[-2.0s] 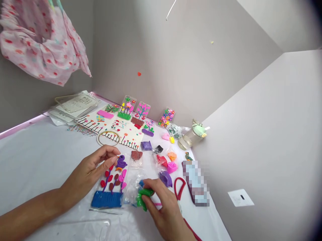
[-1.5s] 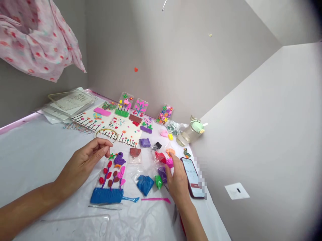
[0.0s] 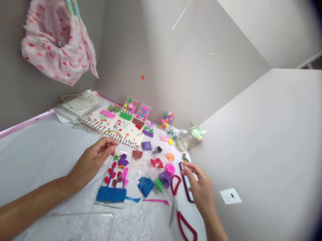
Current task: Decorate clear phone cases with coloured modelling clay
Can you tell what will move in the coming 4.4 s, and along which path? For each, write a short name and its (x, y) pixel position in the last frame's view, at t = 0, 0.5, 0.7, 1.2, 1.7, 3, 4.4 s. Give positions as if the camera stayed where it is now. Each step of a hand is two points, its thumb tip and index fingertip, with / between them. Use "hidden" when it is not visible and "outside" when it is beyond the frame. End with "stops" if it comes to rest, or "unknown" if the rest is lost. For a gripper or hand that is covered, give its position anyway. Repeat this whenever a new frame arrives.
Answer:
bag of blue clay: (146, 186) (146, 186) (146, 186) (146, 186) (152, 172) (149, 172) (149, 172)
small bag of violet clay: (146, 145) (146, 145) (148, 144) (162, 146) stops
bag of red clay: (157, 163) (157, 163) (157, 163) (157, 163) (157, 163) (161, 161) (165, 159)
left hand: (116, 146)/(117, 146) (118, 147)/(117, 147) (117, 145)/(116, 145) (117, 147)/(117, 147) (118, 146)/(117, 147) (118, 148)/(118, 149) (121, 152)/(120, 149)
right hand: (186, 166)/(183, 166) (154, 151)/(146, 139) (154, 148)/(147, 139) (155, 167)/(151, 165) (151, 180)/(148, 172) (164, 155)/(162, 157) (172, 168)/(170, 161)

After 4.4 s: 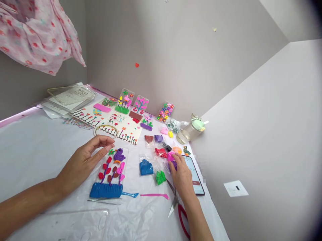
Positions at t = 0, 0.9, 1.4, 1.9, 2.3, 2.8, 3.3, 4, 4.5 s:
bag of green clay: (160, 177) (160, 177) (160, 177) (160, 177) (164, 176) (148, 187) (144, 184) (142, 187) (138, 191)
bag of pink clay: (171, 157) (134, 185) (132, 190) (164, 160) stops
left hand: (112, 146)/(112, 143) (128, 176)/(128, 182) (130, 186)/(122, 191) (103, 141)/(109, 142) (112, 147)/(112, 149) (128, 178)/(131, 183) (129, 182)/(127, 189) (129, 183)/(135, 179) (127, 193)/(134, 190)
right hand: (172, 161)/(170, 154) (143, 190)/(138, 187) (143, 205)/(131, 204) (158, 177)/(161, 169) (163, 175)/(161, 172) (149, 189)/(144, 180) (144, 190)/(143, 178) (141, 189)/(144, 179) (134, 193)/(141, 186)

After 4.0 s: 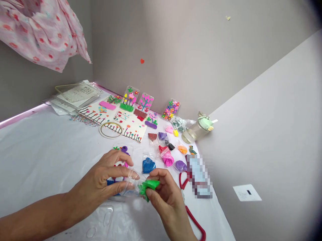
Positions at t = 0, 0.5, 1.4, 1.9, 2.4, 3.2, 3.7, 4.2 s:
bag of green clay: (147, 187) (143, 190) (177, 164) (165, 175) stops
clear phone case: (85, 225) (85, 225) (85, 225) (85, 225) (85, 225) (85, 225) (85, 225) outside
lump of green clay: hidden hidden (124, 150) (134, 180) (142, 196) (141, 199) outside outside
left hand: (134, 182)/(140, 178) (132, 191)/(138, 189) (123, 148)/(125, 153) (135, 189)/(131, 179) (137, 198)/(136, 197) (124, 198)/(133, 207) (121, 155)/(130, 156) (60, 201)/(57, 206)
right hand: (146, 189)/(149, 178) (138, 192)/(146, 185) (177, 164)/(177, 157) (147, 194)/(152, 172) (140, 196)/(139, 199) (133, 201)/(133, 212) outside outside

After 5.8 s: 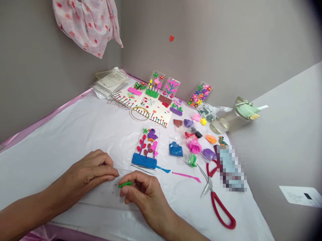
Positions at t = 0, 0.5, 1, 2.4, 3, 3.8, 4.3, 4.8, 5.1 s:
lump of green clay: (126, 184) (125, 184) (124, 184) (119, 195) (120, 194) (120, 194) (121, 194) (121, 193) (123, 187)
left hand: (112, 175)/(117, 179) (110, 169)/(125, 170) (117, 186)/(123, 189) unknown
right hand: (119, 190)/(118, 188) (118, 189)/(120, 184) (120, 183)/(124, 186) (114, 201)/(112, 201) (115, 199)/(111, 203) (116, 197)/(112, 202) (116, 197)/(112, 202) (117, 196)/(111, 199) (120, 187)/(116, 190)

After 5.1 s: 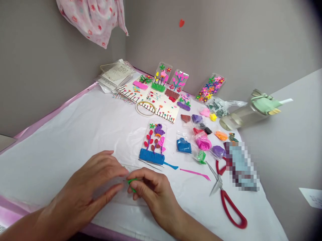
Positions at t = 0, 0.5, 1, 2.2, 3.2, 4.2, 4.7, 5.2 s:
lump of green clay: (132, 182) (133, 197) (127, 201) (130, 199) (131, 199) (131, 190) (132, 187) (133, 198)
left hand: (120, 181)/(129, 174) (123, 185)/(133, 189) (105, 174)/(118, 171) (106, 175)/(105, 183) (109, 175)/(119, 173) (109, 174)/(115, 174) (111, 188)/(123, 180) (121, 189)/(131, 192)
right hand: (129, 182)/(125, 186) (129, 186)/(127, 192) (122, 204)/(123, 203) (124, 192)/(123, 193) (123, 192)/(122, 195) (124, 191)/(122, 190) (127, 190)/(128, 188) (126, 196)/(131, 185)

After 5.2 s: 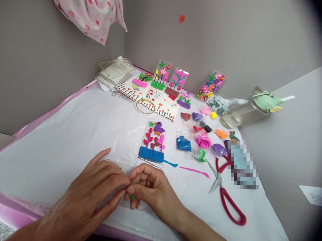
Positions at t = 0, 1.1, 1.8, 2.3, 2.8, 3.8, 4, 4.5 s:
clear phone case: (116, 183) (116, 183) (113, 184) (112, 178) (103, 185) stops
lump of green clay: (132, 195) (126, 198) (122, 199) (135, 180) (120, 200) (117, 205) stops
left hand: (120, 187)/(130, 190) (93, 186)/(106, 185) (95, 179)/(94, 199) (97, 171)/(98, 175) (86, 165)/(92, 164) (98, 170)/(106, 167) (99, 171)/(104, 170) (103, 169)/(107, 167)
right hand: (124, 193)/(129, 182) (114, 207)/(112, 210) (110, 208)/(106, 211) (126, 183)/(122, 186) (111, 209)/(103, 210) (108, 215)/(100, 218) stops

